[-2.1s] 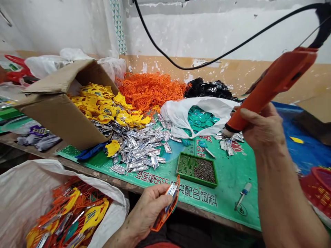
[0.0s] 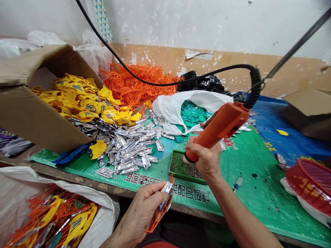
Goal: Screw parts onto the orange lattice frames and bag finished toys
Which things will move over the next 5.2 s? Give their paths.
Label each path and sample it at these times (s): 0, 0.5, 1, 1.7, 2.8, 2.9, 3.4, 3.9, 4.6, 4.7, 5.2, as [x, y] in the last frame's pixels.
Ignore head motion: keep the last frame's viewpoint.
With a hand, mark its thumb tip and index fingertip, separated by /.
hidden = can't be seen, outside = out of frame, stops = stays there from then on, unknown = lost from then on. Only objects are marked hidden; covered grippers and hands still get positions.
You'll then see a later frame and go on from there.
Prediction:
orange lattice toy frame: [163, 204] [163, 204] [163, 205] [167, 184] [169, 187] [170, 188] [170, 189] [170, 193] [169, 206] [168, 208] [166, 214]
orange electric screwdriver: [218, 129] [248, 143] [237, 150] [246, 153] [257, 163] [253, 162] [245, 161] [243, 165] [251, 180] [254, 180] [263, 171]
silver plastic toy part: [167, 189] [167, 191] [168, 190] hidden [171, 194] [172, 194] [171, 196] [171, 197] stops
left hand: [173, 193]/[175, 198] [173, 193]/[176, 194] [174, 197]/[180, 193] [171, 192]/[178, 202] [173, 198]/[178, 209] [173, 198]/[179, 209] [174, 200]/[177, 213] [174, 198]/[182, 207] [177, 200]/[184, 207] [178, 201]/[185, 208] [178, 205]/[182, 208]
right hand: [188, 143]/[194, 138] [206, 156]/[217, 125] [196, 165]/[210, 130] [204, 168]/[216, 132] [213, 172]/[224, 138] [213, 171]/[223, 137] [212, 170]/[218, 140] [208, 174]/[218, 141] [199, 180]/[217, 145] [199, 181]/[217, 146] [195, 179]/[213, 143]

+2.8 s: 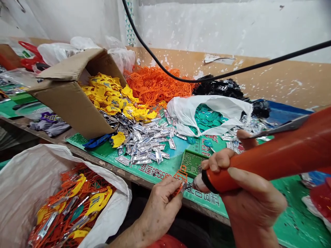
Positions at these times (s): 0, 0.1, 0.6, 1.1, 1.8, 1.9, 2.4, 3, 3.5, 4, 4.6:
orange lattice toy frame: [181, 180] [181, 182] [181, 183] [181, 186] [180, 197] [179, 198] [177, 203] [172, 192] [176, 181] [177, 182] [180, 182]
orange electric screwdriver: [277, 156] [273, 154] [266, 154] [263, 157] [270, 169] [272, 169] [283, 163] [273, 131] [242, 130] [237, 131] [237, 132]
silver plastic toy part: [183, 187] [183, 188] [183, 189] [182, 190] [182, 190] [183, 190] [180, 190] [173, 180] [171, 177] [172, 179] [175, 174]
left hand: [184, 190]/[188, 202] [184, 191]/[189, 202] [185, 193]/[188, 205] [186, 191]/[192, 201] [189, 193]/[194, 201] [190, 193]/[195, 202] [190, 198]/[192, 201] [179, 184]/[181, 188] [178, 178]/[174, 177] [175, 181]/[174, 179] [176, 174]/[178, 174]
right hand: [231, 167]/[244, 138] [230, 166]/[242, 137] [229, 165]/[238, 140] [224, 168]/[237, 141] [216, 173]/[236, 143] [216, 174]/[235, 145] [212, 171]/[231, 142] [222, 142]/[231, 137] [205, 141]/[211, 142] [204, 142]/[207, 143] [203, 143]/[205, 145]

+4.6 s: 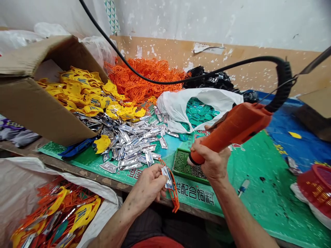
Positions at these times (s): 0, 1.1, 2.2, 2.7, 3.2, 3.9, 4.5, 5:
orange lattice toy frame: [172, 187] [173, 189] [173, 189] [170, 184] [162, 183] [147, 182] [151, 170] [153, 173]
orange electric screwdriver: [231, 130] [239, 140] [235, 145] [264, 133] hidden hidden hidden hidden
silver plastic toy part: hidden hidden hidden hidden hidden [163, 140] [159, 158] [158, 168]
left hand: [168, 179]/[170, 178] [168, 177]/[170, 175] [170, 174]/[168, 176] [169, 182]/[170, 181] [155, 178]/[162, 175] [136, 166]/[146, 172] [139, 156]/[155, 163] [134, 158]/[157, 162]
right hand: [194, 143]/[197, 144] [192, 159]/[199, 132] [177, 166]/[188, 135] [217, 141]/[228, 125] [205, 140]/[239, 117] [161, 143]/[164, 139] [164, 160]/[161, 162] [166, 175]/[159, 168]

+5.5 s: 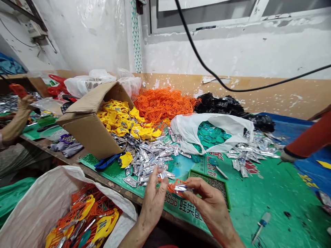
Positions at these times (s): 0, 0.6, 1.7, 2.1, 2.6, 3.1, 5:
orange lattice toy frame: [175, 187] [184, 186] [192, 200] [192, 199] [189, 197] [190, 193] [179, 206]
silver plastic toy part: [180, 187] [186, 194] [191, 214] [191, 212] [185, 210] [183, 204] [177, 199]
right hand: [184, 192]/[185, 190] [192, 194]/[192, 189] [202, 223]/[197, 222] [201, 222]/[198, 220] [199, 215]/[194, 211] [197, 215]/[191, 208] [278, 148]/[314, 134]

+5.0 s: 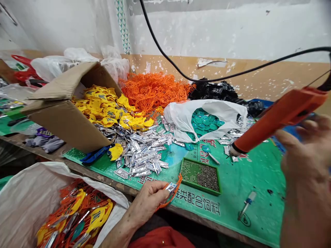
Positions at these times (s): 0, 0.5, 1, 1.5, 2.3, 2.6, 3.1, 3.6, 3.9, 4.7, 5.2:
orange lattice toy frame: [172, 194] [169, 193] [175, 203] [180, 206] [184, 203] [185, 203] [181, 203] [181, 203] [182, 204] [171, 201] [172, 193]
orange electric screwdriver: [274, 118] [256, 123] [230, 141] [226, 141] [260, 134] [278, 154] [265, 159] [263, 159] [260, 159] [259, 140] [231, 143]
silver plastic toy part: [170, 188] [169, 186] [176, 195] [180, 199] [185, 196] [186, 195] [185, 195] [185, 194] [185, 195] [170, 191] [168, 187]
left hand: [172, 191]/[170, 203] [174, 187]/[175, 196] [177, 200]/[180, 207] [181, 205]/[179, 213] [186, 202]/[187, 200] [187, 202]/[190, 202] [186, 202]/[188, 201] [186, 200]/[188, 199] [187, 201]/[188, 200] [175, 190]/[174, 191] [173, 189]/[169, 189]
right hand: [273, 132]/[310, 117] [221, 132]/[228, 125] [201, 147]/[206, 140] [199, 148]/[203, 149] [217, 148]/[222, 133] [226, 167]/[233, 136] [218, 174]/[226, 144] [216, 176]/[222, 144] [209, 177]/[217, 145] [217, 150]/[223, 135] [202, 151]/[205, 153]

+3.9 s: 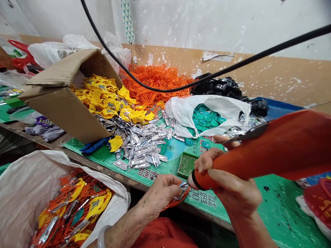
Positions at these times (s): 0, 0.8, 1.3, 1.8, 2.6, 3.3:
orange lattice toy frame: [179, 195] [169, 192] [170, 185] [171, 183] [175, 185] [175, 185]
orange electric screwdriver: [264, 152] [261, 135] [232, 138] [229, 138] [251, 131] [249, 141]
silver plastic toy part: [183, 187] [168, 183] [166, 179] [168, 178] [173, 177] [174, 176]
left hand: [184, 192]/[186, 192] [173, 181]/[172, 183] [171, 181]/[167, 181] [172, 180]/[171, 180] [174, 181]/[175, 181] [177, 180]/[176, 182]
right hand: [209, 169]/[219, 138] [218, 144]/[225, 129] [202, 145]/[205, 147] [201, 145]/[203, 146] [212, 142]/[218, 127] [203, 159]/[211, 131]

